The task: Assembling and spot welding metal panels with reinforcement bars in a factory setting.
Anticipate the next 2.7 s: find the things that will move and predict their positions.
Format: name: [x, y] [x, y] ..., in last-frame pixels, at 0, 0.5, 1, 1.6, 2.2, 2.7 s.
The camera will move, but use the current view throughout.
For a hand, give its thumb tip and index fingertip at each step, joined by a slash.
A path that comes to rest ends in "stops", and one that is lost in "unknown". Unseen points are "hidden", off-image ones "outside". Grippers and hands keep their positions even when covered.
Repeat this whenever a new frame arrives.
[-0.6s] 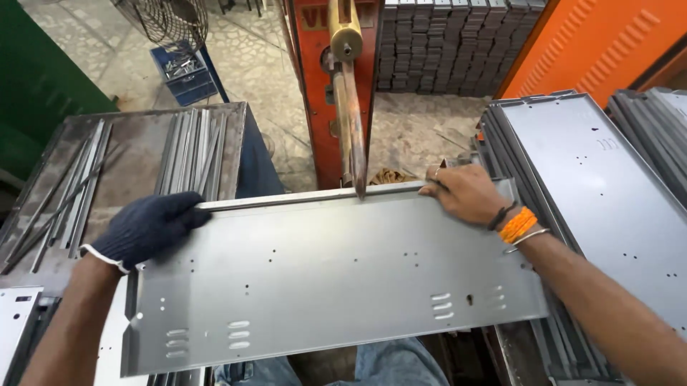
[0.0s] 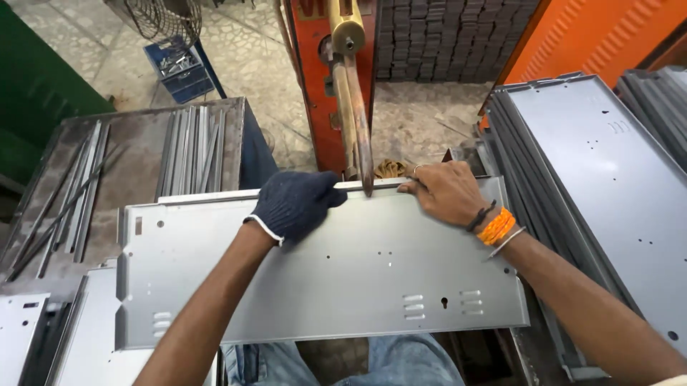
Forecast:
grey metal panel with reinforcement bar: [319, 266] [299, 280] [258, 293] [263, 282] [236, 300] [296, 342]
left hand: [341, 194]/[329, 191] [329, 198]/[317, 200] [280, 208]/[267, 211] [284, 208]/[268, 210] [261, 217]/[250, 218] [313, 271]/[300, 270]
right hand: [405, 182]/[423, 187] [394, 186]/[414, 183] [411, 180]/[404, 172] [415, 181]/[402, 174] [405, 183]/[407, 183] [419, 233]/[420, 218]

